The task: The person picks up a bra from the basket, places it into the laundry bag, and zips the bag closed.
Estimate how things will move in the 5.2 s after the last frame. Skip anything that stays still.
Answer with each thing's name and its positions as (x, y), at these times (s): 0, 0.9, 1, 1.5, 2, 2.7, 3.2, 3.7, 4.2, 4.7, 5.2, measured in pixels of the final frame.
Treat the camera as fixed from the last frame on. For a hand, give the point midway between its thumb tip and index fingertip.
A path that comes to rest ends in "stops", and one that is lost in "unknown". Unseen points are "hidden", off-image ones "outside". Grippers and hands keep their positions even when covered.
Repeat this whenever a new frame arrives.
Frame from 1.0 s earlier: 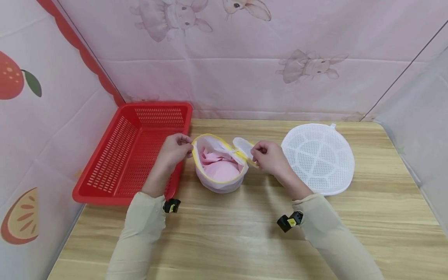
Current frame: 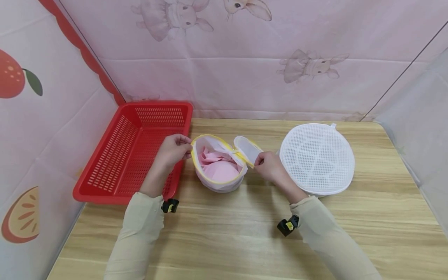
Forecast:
right hand: (254, 168) (253, 152) (253, 151) (254, 150) (256, 143) (258, 138) (256, 137) (255, 134) (257, 135) (254, 142) (252, 139)

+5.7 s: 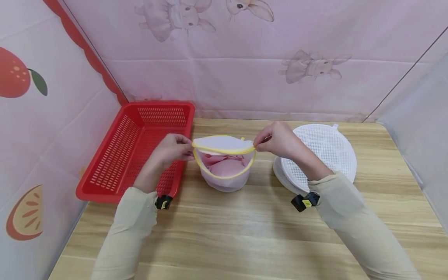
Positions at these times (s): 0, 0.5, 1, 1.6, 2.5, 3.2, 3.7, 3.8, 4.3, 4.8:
white mesh laundry bag with yellow zipper: (225, 162) (225, 165) (225, 164) (224, 165) (230, 164) (228, 167) (235, 192) (235, 192) (235, 192) (233, 181)
left hand: (191, 146) (191, 149) (192, 150) (193, 152) (192, 154) (196, 159) (198, 162) (199, 162) (205, 168) (212, 152)
right hand: (252, 147) (252, 150) (253, 157) (249, 165) (256, 146) (248, 149) (251, 163) (252, 167) (255, 183) (250, 165)

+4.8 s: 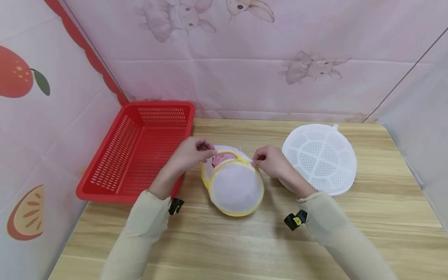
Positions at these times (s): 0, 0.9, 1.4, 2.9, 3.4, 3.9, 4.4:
white mesh laundry bag with yellow zipper: (233, 181) (237, 177) (242, 179) (238, 177) (237, 172) (236, 171) (242, 174)
left hand: (212, 152) (236, 147) (241, 152) (231, 143) (220, 140) (219, 138) (230, 141)
right hand: (250, 165) (250, 152) (250, 151) (250, 152) (256, 151) (256, 154) (242, 147)

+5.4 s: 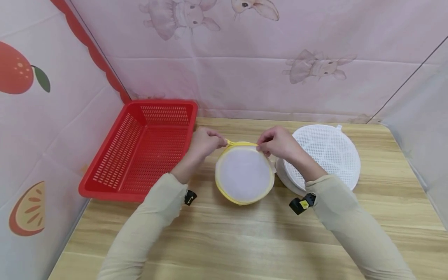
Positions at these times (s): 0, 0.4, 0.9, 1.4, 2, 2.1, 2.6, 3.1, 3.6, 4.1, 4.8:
left hand: (223, 141) (217, 140) (221, 138) (230, 137) (230, 139) (230, 139) (229, 141) (216, 141) (216, 137) (230, 137) (234, 139)
right hand: (255, 148) (261, 149) (254, 151) (249, 149) (253, 149) (253, 148) (254, 148) (267, 146) (265, 150) (254, 148) (253, 150)

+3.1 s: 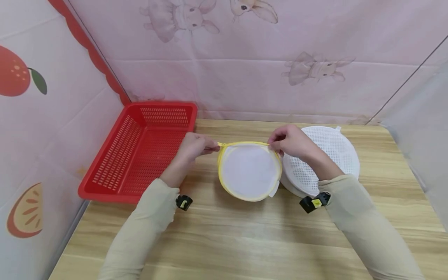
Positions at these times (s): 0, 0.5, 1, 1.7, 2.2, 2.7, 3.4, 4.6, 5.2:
white mesh laundry bag with yellow zipper: (250, 171) (244, 169) (244, 173) (245, 174) (248, 170) (247, 167) (245, 166) (251, 160) (245, 162)
left hand: (215, 143) (215, 138) (229, 138) (234, 141) (224, 140) (218, 137) (230, 133) (216, 137) (219, 132)
right hand: (266, 147) (264, 151) (253, 149) (252, 152) (260, 148) (264, 148) (252, 145) (269, 144) (265, 148)

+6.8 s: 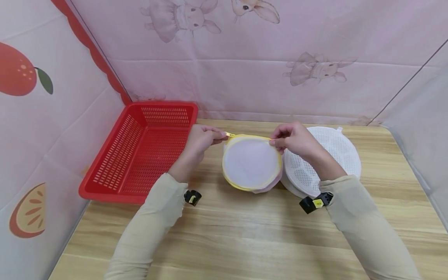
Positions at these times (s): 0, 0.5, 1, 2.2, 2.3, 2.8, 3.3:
left hand: (222, 134) (226, 131) (235, 133) (230, 132) (228, 132) (225, 138) (226, 150)
right hand: (267, 143) (266, 145) (255, 146) (259, 144) (261, 143) (271, 143) (282, 147)

